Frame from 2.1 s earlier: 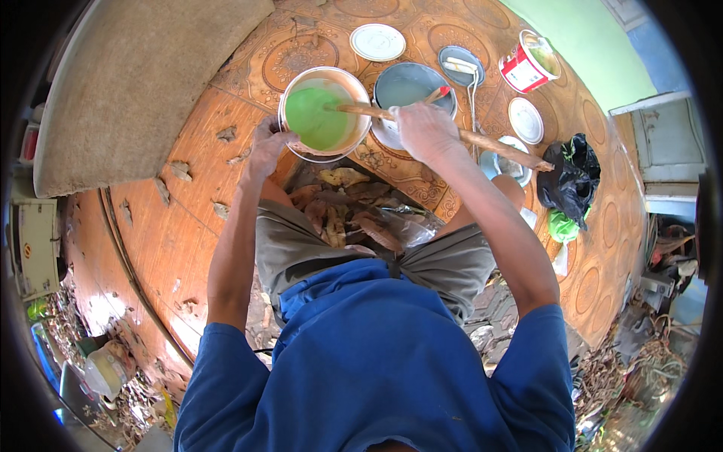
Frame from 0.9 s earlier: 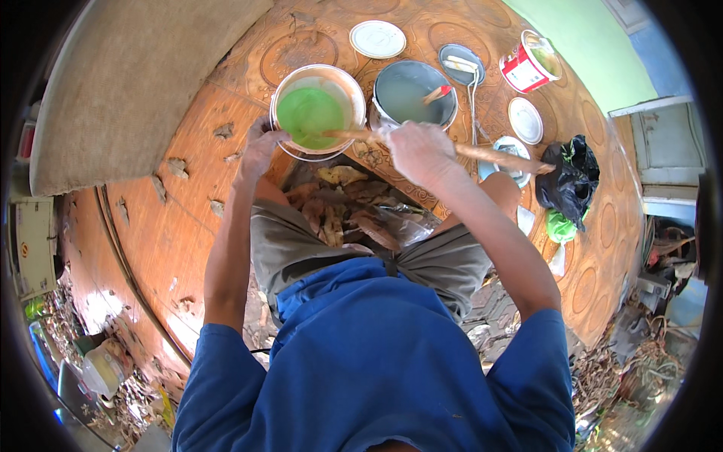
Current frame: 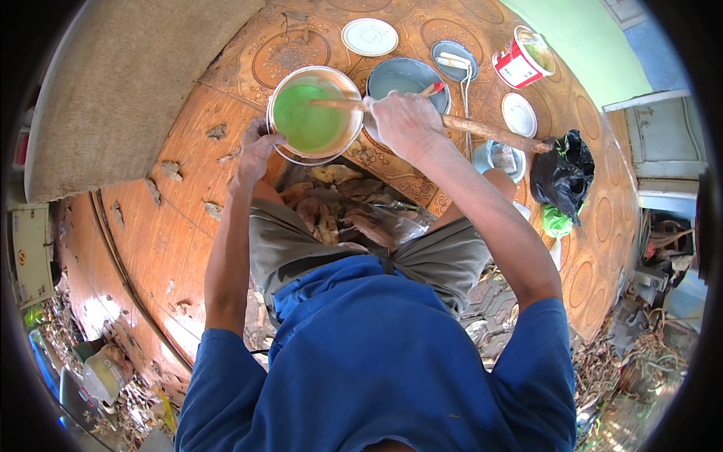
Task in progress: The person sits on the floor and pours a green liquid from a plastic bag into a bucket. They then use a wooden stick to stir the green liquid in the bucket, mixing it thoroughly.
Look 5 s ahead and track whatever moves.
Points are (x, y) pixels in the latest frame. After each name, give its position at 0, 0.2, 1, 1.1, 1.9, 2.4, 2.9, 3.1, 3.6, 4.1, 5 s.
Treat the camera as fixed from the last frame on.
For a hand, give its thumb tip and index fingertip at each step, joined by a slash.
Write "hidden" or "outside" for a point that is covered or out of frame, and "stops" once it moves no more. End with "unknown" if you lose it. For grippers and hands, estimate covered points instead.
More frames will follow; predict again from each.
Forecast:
white and red bucket of green paint: (315, 114) (312, 114) (309, 112) (310, 112) (306, 112) (305, 113) (305, 113) (306, 114) (308, 113) (300, 112) (295, 114)
long wooden stick: (433, 119) (444, 134) (435, 133) (428, 126) (421, 97) (425, 112) (437, 127) (411, 114) (423, 103) (413, 73) (387, 78)
left hand: (283, 137)/(278, 123) (282, 137)/(276, 125) (281, 137)/(273, 126) (281, 137)/(273, 126) (276, 135)/(267, 123) (277, 136)/(268, 123) (281, 138)/(271, 127) (281, 138)/(271, 128) (280, 136)/(271, 124) (273, 138)/(265, 127) (273, 141)/(265, 135)
right hand: (384, 114)/(387, 117) (396, 129)/(399, 133) (381, 134)/(384, 139) (377, 129)/(380, 134) (373, 109)/(376, 110) (381, 117)/(381, 118) (388, 120)/(389, 125) (367, 117)/(369, 119) (368, 101)/(372, 105) (345, 91)/(356, 96) (332, 98)/(341, 98)

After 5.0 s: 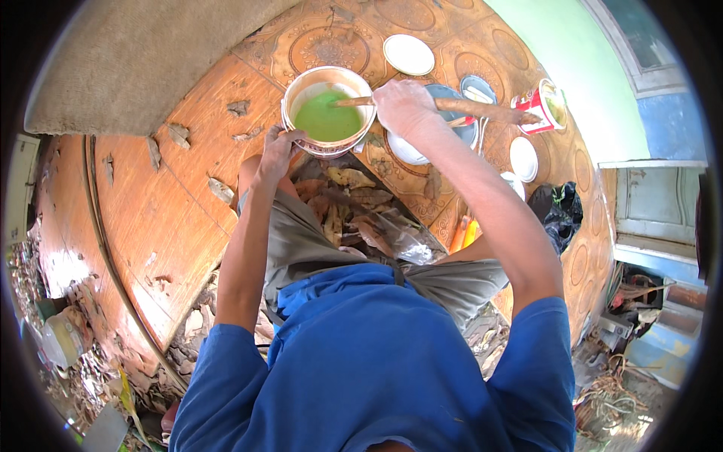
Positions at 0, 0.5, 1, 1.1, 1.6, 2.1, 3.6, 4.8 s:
long wooden stick: (437, 104) (434, 108) (429, 118) (440, 110) (438, 83) (446, 95) (460, 135) (453, 156)
left hand: (302, 132)/(292, 125) (300, 133)/(293, 131) (299, 133)/(295, 131) (300, 133)/(295, 130) (299, 134)/(293, 129) (298, 133)/(294, 128) (304, 109)/(299, 102) (307, 112)/(305, 104)
right hand: (383, 107)/(388, 110) (382, 113)/(384, 116) (383, 121)/(385, 125) (389, 115)/(391, 119) (372, 106)/(380, 108) (391, 105)/(394, 107) (411, 125)/(413, 130) (418, 142)/(413, 143)

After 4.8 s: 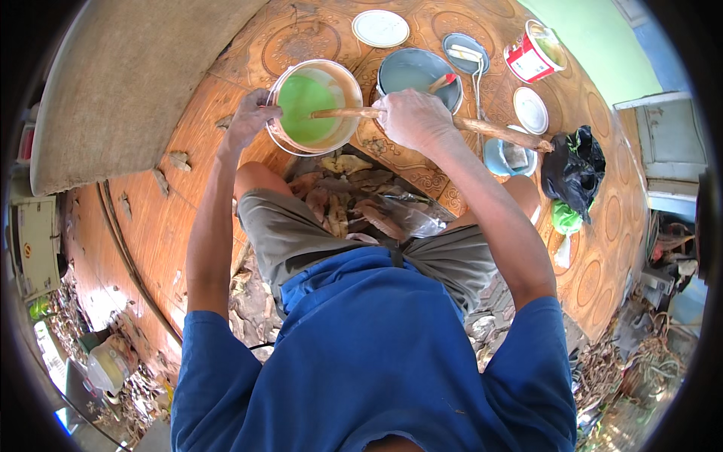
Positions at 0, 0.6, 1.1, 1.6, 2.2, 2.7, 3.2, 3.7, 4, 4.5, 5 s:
white and red bucket of green paint: (314, 107) (307, 107) (302, 104) (293, 105) (292, 112) (298, 110) (297, 111) (298, 107) stops
long wooden stick: (433, 119) (437, 122) (434, 113) (393, 118) (380, 98) (372, 71) (371, 74) (386, 75) (361, 83) (359, 87) (373, 73)
left hand: (279, 111)/(277, 103) (272, 116)/(269, 110) (264, 120)/(262, 114) (259, 123)/(257, 119) (269, 139)/(269, 133) (277, 137)/(274, 131) stops
right hand: (390, 113)/(387, 115) (390, 115)/(393, 120) (379, 113)/(383, 118) (354, 118)/(358, 123) (346, 105)/(349, 106) (339, 80)/(344, 83) (340, 95)/(346, 95) (351, 91)/(356, 89) (340, 92)/(344, 93) (339, 97)/(345, 96) (342, 80)/(346, 82)

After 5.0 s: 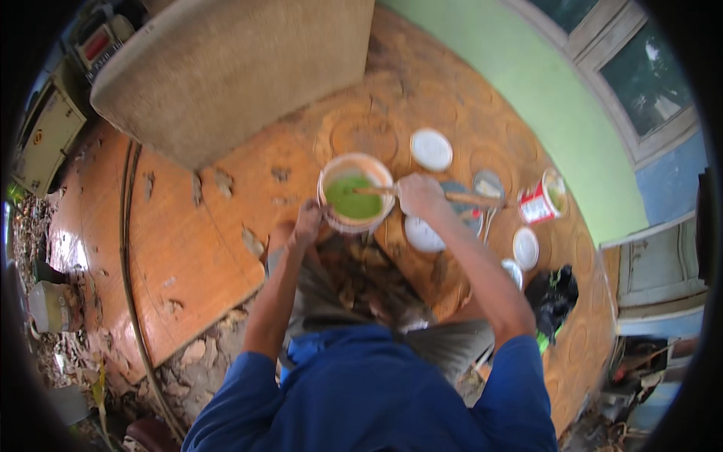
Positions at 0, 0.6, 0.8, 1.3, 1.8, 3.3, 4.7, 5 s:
long wooden stick: (429, 194) (453, 181) (453, 192) (453, 208) (449, 238) (419, 247) (446, 254) (445, 240)
left hand: (327, 206)/(327, 203) (330, 203)/(325, 198) (333, 203)/(330, 199) (338, 167)/(334, 163) (352, 171)/(348, 167) (339, 164)/(336, 164) (342, 172)/(341, 168) (350, 177)/(348, 172)
right hand: (406, 191)/(406, 193) (412, 181)/(413, 183) (416, 192)/(417, 197) (423, 200)/(422, 205) (417, 227)/(416, 230) (395, 233)/(394, 234) (413, 239)/(411, 240) (418, 227)/(416, 231)

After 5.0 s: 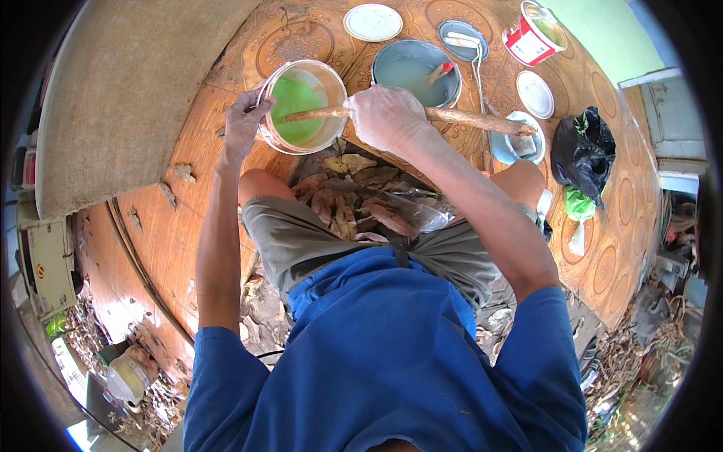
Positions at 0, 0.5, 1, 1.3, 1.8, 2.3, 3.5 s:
white and red bucket of green paint: (302, 106) (296, 103) (284, 102) (266, 107) (276, 108) (268, 108) (268, 108)
long wooden stick: (408, 113) (413, 133) (432, 124) (413, 109) (403, 102) (419, 89) (203, 47)
left hand: (271, 99)/(270, 94) (263, 97)/(263, 94) (244, 101)/(246, 99) (225, 109)/(227, 113) (240, 123)/(241, 126) (333, 113)/(322, 84) (244, 69)/(239, 68)
right hand: (364, 112)/(366, 118) (367, 129)/(371, 134) (380, 116)/(383, 123) (382, 101)/(386, 101) (373, 100)/(370, 90) (360, 95)/(363, 93) (529, 237)/(533, 239)

